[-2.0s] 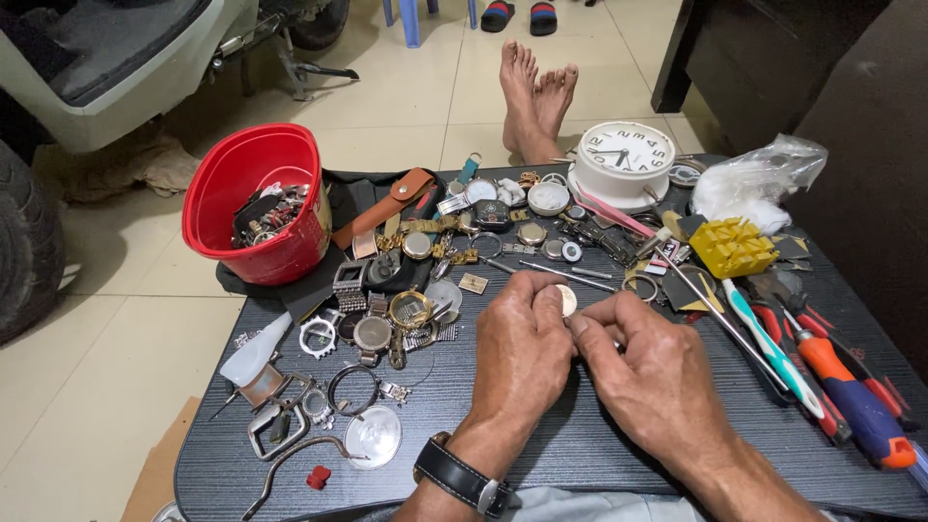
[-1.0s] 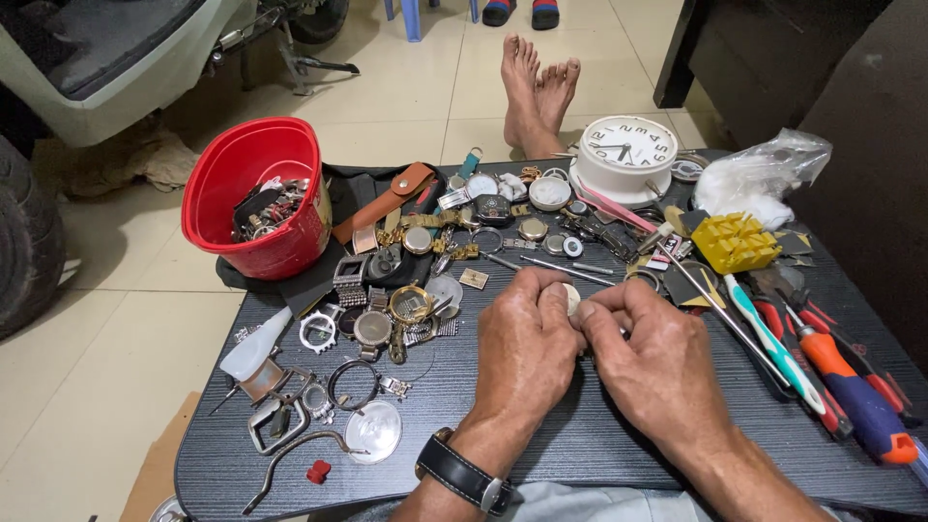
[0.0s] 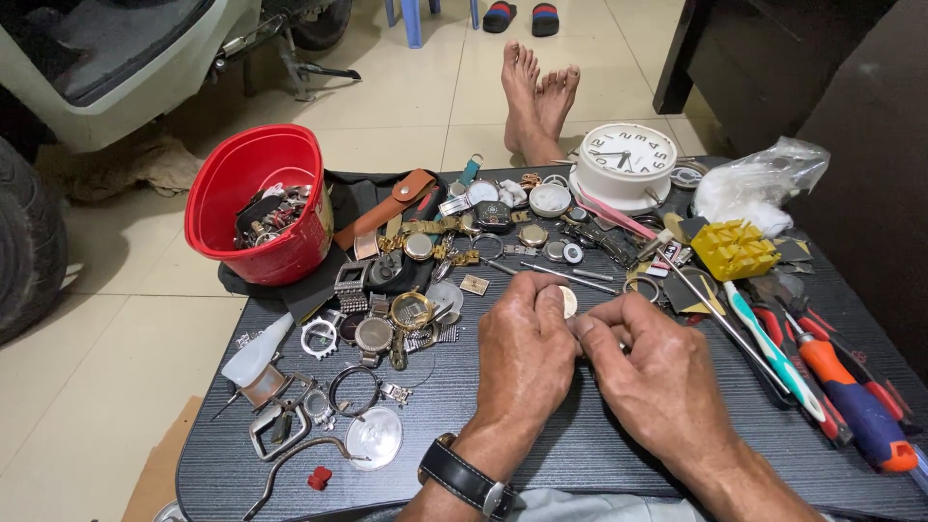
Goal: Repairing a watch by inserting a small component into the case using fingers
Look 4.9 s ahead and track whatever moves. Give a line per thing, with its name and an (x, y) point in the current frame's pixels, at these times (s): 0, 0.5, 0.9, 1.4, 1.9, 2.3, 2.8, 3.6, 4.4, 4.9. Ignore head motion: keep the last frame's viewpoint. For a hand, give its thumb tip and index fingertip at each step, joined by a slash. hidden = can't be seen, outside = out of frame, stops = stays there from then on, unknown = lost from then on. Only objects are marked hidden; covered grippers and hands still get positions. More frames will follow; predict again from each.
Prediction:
right hand: (585, 331)/(588, 338) (591, 324)/(588, 331) (591, 323)/(588, 328) (590, 324)/(590, 330) (596, 314)/(593, 312) (597, 314)/(596, 301) (615, 307)/(606, 301) (598, 332)/(598, 344) stops

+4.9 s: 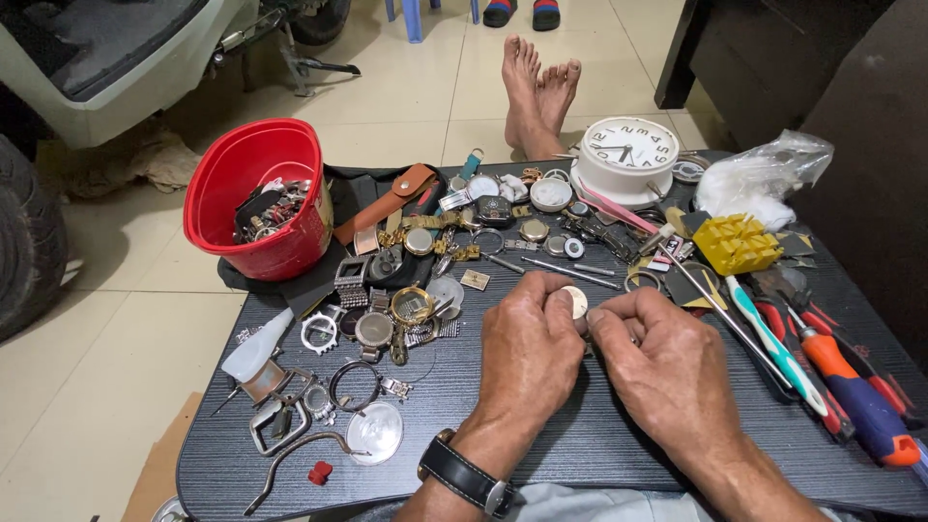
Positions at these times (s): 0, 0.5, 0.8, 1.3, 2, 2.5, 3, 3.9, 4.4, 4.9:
left hand: (561, 301)/(570, 294) (561, 300)/(570, 295) (561, 300)/(567, 296) (560, 299)/(567, 293) (563, 303)/(575, 294) (561, 300)/(572, 288) (564, 305)/(575, 290) (567, 308)/(582, 286) (574, 309)/(588, 293) (563, 310)/(568, 266)

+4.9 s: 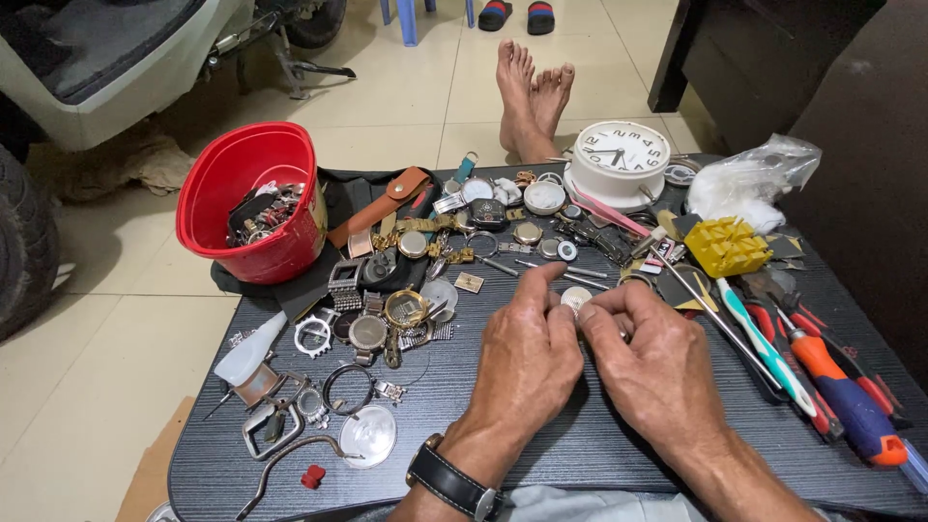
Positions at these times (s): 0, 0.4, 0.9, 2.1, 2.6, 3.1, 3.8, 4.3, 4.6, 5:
left hand: (557, 313)/(561, 269) (559, 310)/(574, 291) (563, 309)/(578, 296) (558, 306)/(566, 295) (563, 313)/(571, 301) (566, 311)/(574, 299) (573, 310)/(564, 285) (566, 306)/(572, 303) (566, 304)/(571, 307) (555, 303)/(564, 298)
right hand: (592, 320)/(591, 325) (587, 321)/(590, 332) (592, 315)/(594, 323) (590, 318)/(591, 328) (593, 316)/(596, 327) (596, 311)/(599, 301) (601, 309)/(591, 311) (593, 309)/(591, 319) (588, 313)/(593, 327) (596, 313)/(597, 325)

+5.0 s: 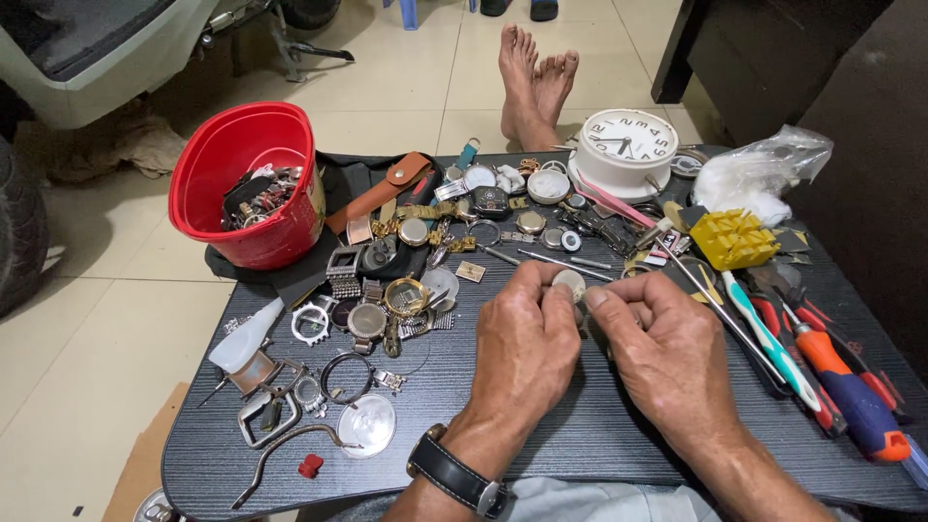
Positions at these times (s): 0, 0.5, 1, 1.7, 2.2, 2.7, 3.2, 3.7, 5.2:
left hand: (558, 292)/(567, 287) (555, 293)/(563, 285) (554, 293)/(562, 282) (554, 291)/(560, 280) (557, 291)/(564, 284) (561, 288)/(565, 282) (557, 288)/(562, 277) (554, 288)/(562, 269) (552, 287)/(565, 268)
right hand: (599, 302)/(599, 314) (593, 309)/(598, 322) (591, 309)/(595, 324) (587, 306)/(588, 322) (587, 301)/(585, 313) (586, 297)/(584, 309) (588, 302)/(588, 315) (589, 303)/(589, 317) (580, 301)/(578, 313)

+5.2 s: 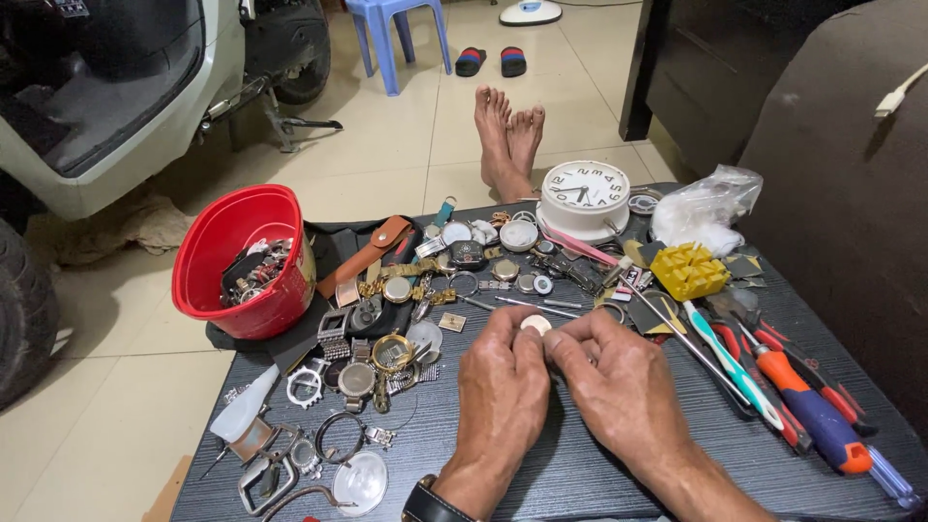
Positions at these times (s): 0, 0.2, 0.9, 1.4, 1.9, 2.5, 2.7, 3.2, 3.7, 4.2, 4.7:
left hand: (527, 336)/(539, 316) (536, 335)/(547, 323) (539, 343)/(547, 326) (546, 338)/(545, 332) (555, 342)/(550, 333) (554, 345)/(552, 331) (550, 345)/(552, 335) (542, 329)/(548, 345) (536, 333)/(542, 335) (534, 333)/(542, 332) (534, 339)/(544, 326)
right hand: (556, 345)/(556, 357) (561, 340)/(559, 351) (562, 344)/(556, 348) (575, 344)/(571, 342) (570, 342)/(564, 346) (571, 341)/(565, 349) (570, 342)/(566, 350) (570, 341)/(566, 351) (562, 343)/(558, 354) stops

